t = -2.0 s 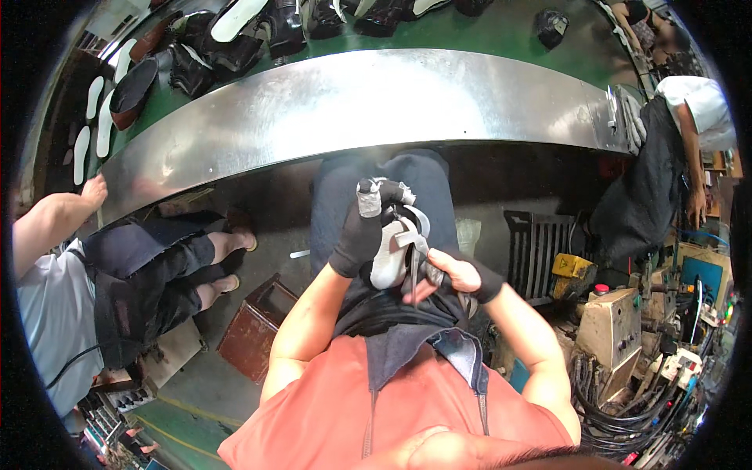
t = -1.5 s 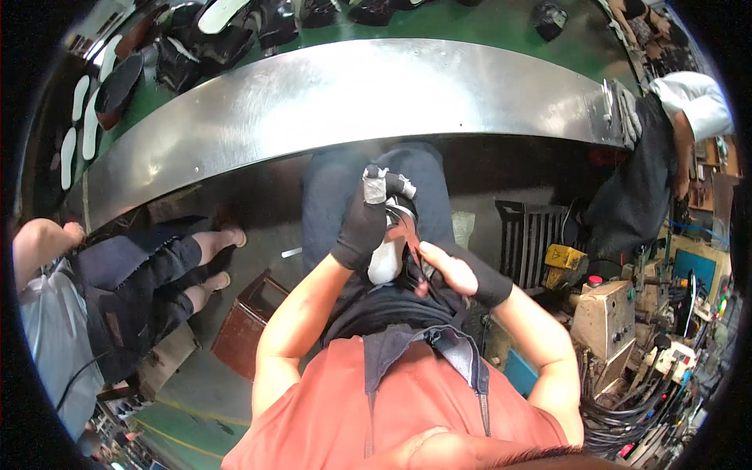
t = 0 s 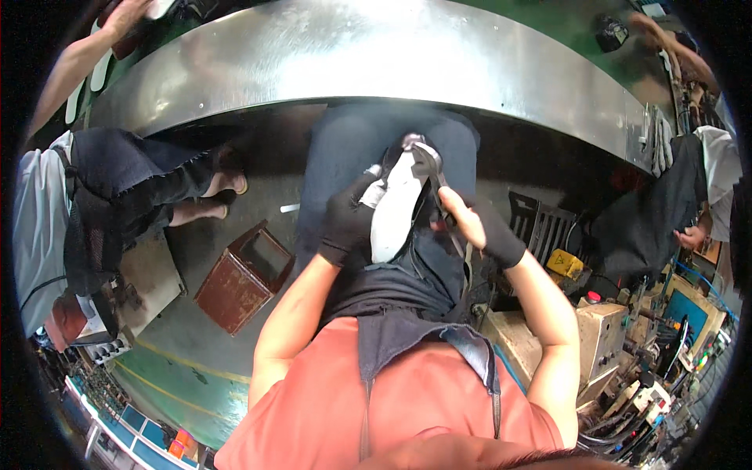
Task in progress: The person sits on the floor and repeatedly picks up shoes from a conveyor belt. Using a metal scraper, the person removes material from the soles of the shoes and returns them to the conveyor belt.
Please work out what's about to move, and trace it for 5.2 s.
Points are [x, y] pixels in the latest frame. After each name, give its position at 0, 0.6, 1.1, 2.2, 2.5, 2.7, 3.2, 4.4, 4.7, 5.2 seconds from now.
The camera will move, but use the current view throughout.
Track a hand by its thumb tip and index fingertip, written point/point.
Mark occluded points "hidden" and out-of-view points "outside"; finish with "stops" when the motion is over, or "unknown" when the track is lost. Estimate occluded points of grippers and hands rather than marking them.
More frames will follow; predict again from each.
metal pincer-like scraper tool: [432, 176] [409, 199] [402, 212] [453, 228] [423, 226] [415, 214] [393, 252] [435, 226] [447, 223] [418, 223]
black shoe with white sole: [398, 202] [401, 195] [407, 194] [416, 181] [426, 183] [409, 177] [399, 175] [382, 183] [192, 71] [109, 61]
left hand: [386, 205]/[369, 167] [396, 178]/[391, 162] [403, 227]/[375, 178] [415, 204]/[386, 159] [407, 228]/[384, 186] [399, 220]/[375, 181] [393, 192]/[372, 163] [393, 213]/[366, 149] [185, 37]/[198, 31] [512, 28]/[510, 9]
right hand: [446, 187]/[440, 213] [433, 212]/[450, 218] [422, 232]/[434, 228] [462, 254]/[462, 268] [440, 242]/[454, 245] [430, 228]/[449, 221] [415, 257]/[439, 246] [441, 244]/[439, 256] [450, 241]/[444, 260] [431, 240]/[424, 256]

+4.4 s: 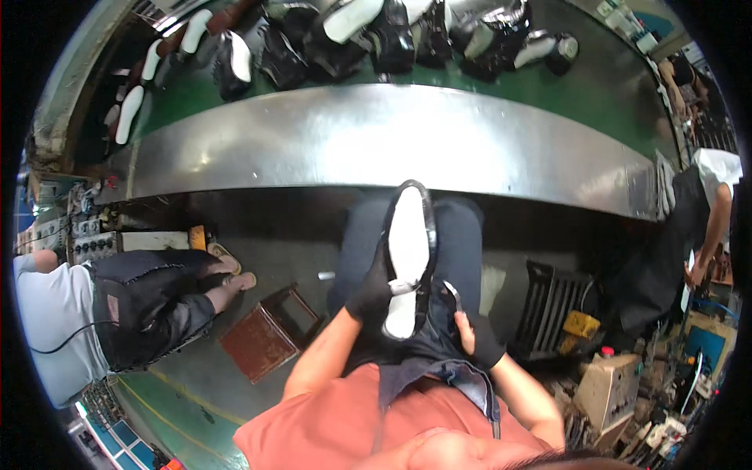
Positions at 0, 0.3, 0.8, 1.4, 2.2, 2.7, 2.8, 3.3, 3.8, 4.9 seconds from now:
metal pincer-like scraper tool: [452, 297] [464, 295] [438, 295] [453, 291] [472, 287] [438, 269] [442, 269] [448, 266] [435, 267] hidden
black shoe with white sole: [408, 256] [238, 127] [161, 98] stops
black shoe with white sole: [531, 49] [531, 49] [531, 49] [541, 53] [396, 279] [421, 262] [421, 267] [428, 273] [422, 271] [413, 328]
left hand: [416, 286]/[395, 230] [240, 108]/[252, 105] [520, 115]/[518, 92] [528, 74]/[518, 44] [388, 265]/[388, 241] [405, 213]/[437, 222] [410, 222]/[434, 227] [426, 234]/[436, 231] [422, 230]/[435, 229] [390, 295]/[413, 286]
right hand: [457, 313]/[456, 324] [466, 310]/[460, 327] [448, 310]/[442, 324] [467, 300]/[458, 313] [475, 307]/[460, 325] [442, 291]/[419, 298] [451, 287]/[428, 299] [458, 290]/[445, 296] [436, 291]/[432, 301] [435, 367]/[435, 357]

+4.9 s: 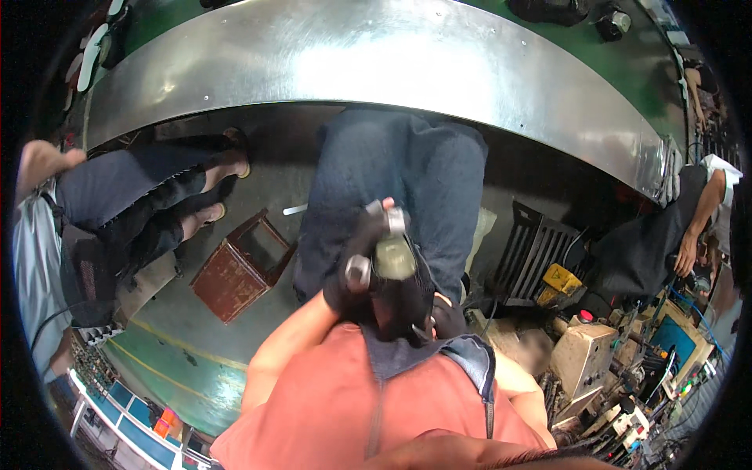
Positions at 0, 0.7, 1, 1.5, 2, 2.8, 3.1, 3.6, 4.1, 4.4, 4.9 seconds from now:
metal pincer-like scraper tool: hidden [446, 191] [438, 229] [446, 221] [429, 234] [467, 263] [447, 245] [425, 223] [430, 219] [426, 221] [422, 227]
black shoe with white sole: [397, 276] [414, 201] [428, 200] [428, 188] [415, 201] [357, 228] [416, 187] [413, 172] [408, 179] [418, 181] [421, 184]
left hand: [371, 236]/[398, 224] [409, 214]/[391, 182] [407, 231]/[401, 193] [432, 211]/[399, 167] [398, 272]/[374, 227] [327, 248]/[309, 200] [403, 227]/[382, 189] [395, 209]/[390, 182] [369, 189]/[390, 180] [387, 175]/[414, 190] [424, 229]/[415, 171]
right hand: [418, 318]/[418, 307] [453, 211]/[434, 226] [445, 249]/[457, 253] [460, 248]/[484, 247] [439, 250]/[451, 251] [469, 286]/[474, 288] [460, 267]/[465, 274] [443, 237]/[464, 237] [446, 241]/[451, 247] [437, 249]/[445, 245] [436, 262]/[454, 242]

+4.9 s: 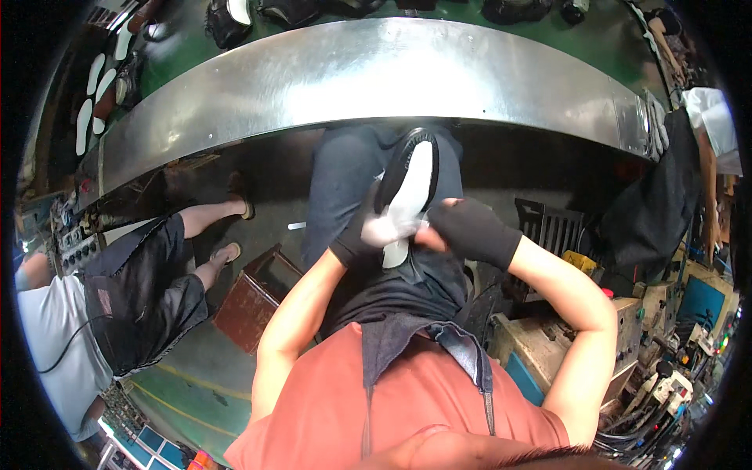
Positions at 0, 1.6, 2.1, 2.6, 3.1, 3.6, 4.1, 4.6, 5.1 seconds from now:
metal pincer-like scraper tool: [405, 226] hidden [460, 206] [416, 219] [435, 215] [413, 213] [399, 203] [405, 214] [411, 209]
black shoe with white sole: [408, 194] [197, 4] [197, 4] [197, 4] [197, 4] [197, 4] [197, 4] hidden hidden
black shoe with white sole: hidden outside [365, 112] [397, 202] [390, 205] [387, 205] [382, 207] [386, 210] [397, 290]
left hand: [412, 230]/[393, 178] outside [300, 95]/[295, 65] [409, 151]/[413, 157] [358, 154]/[404, 168] [377, 161]/[403, 168] [381, 155]/[394, 148] [395, 191]/[406, 182] [374, 245]/[392, 236]
right hand: [424, 254]/[439, 234] [436, 258]/[428, 252] [469, 222]/[442, 240] [434, 247]/[413, 265] [446, 235]/[421, 250] [435, 228]/[401, 249] [398, 229]/[392, 235] [402, 249]/[400, 252] [431, 326]/[433, 316]

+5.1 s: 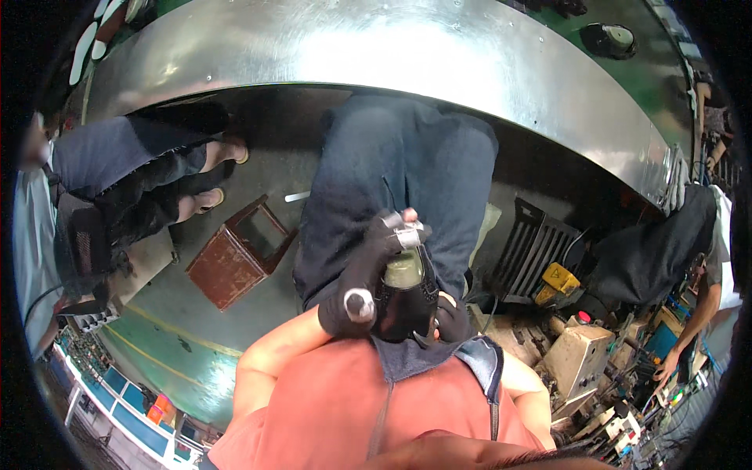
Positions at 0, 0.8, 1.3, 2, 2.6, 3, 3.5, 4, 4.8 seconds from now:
metal pincer-like scraper tool: [436, 200] [448, 194] [440, 200] [445, 236] [435, 226] [478, 235] [431, 222] [418, 221] [388, 273]
black shoe with white sole: [405, 288] [420, 195] [425, 192] [420, 197] [431, 190] [416, 193] [427, 166] [424, 168] [428, 174]
left hand: [390, 235]/[409, 226] [424, 214]/[396, 171] [418, 188]/[402, 154] [387, 238]/[385, 219] [410, 261]/[389, 202] [416, 203]/[392, 146] [397, 193]/[405, 169] [407, 191]/[417, 163] [426, 210]/[419, 152]
right hand: [425, 322]/[428, 311] [454, 219]/[441, 230] [464, 217]/[477, 217] [454, 257]/[457, 262] [448, 256]/[455, 254] [485, 263]/[478, 280] [448, 239]/[464, 236] [439, 245]/[451, 238] [435, 272]/[456, 252]

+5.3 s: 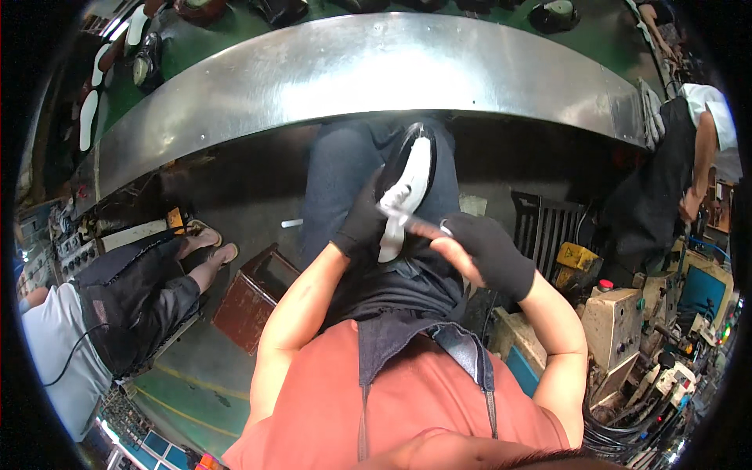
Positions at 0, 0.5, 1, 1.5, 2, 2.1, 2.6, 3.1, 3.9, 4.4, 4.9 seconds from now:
metal pincer-like scraper tool: [407, 221] [442, 229] [439, 226] [439, 223] [452, 218] [452, 215] [397, 198] [400, 193] [407, 197] [411, 253] [413, 302]
black shoe with white sole: [407, 188] [322, 167] outside outside outside outside outside outside outside hidden hidden
black shoe with white sole: hidden outside outside outside [374, 93] [320, 178] [378, 187] [386, 190] [393, 203] [375, 244] [384, 240]
left hand: [407, 200]/[397, 174] [314, 147]/[317, 132] outside outside [304, 102]/[303, 76] [266, 164]/[262, 137] [360, 118]/[387, 137] [372, 142]/[400, 152] [365, 142]/[406, 157] [334, 223]/[394, 222] [335, 183]/[387, 188]
right hand: [437, 245]/[444, 238] [444, 247]/[441, 265] [442, 243]/[438, 263] [448, 237]/[439, 250] [454, 235]/[439, 249] [455, 235]/[441, 254] [407, 233]/[388, 241] [415, 218]/[401, 232] [413, 219]/[401, 241] [410, 314]/[406, 302] [411, 295]/[416, 287]

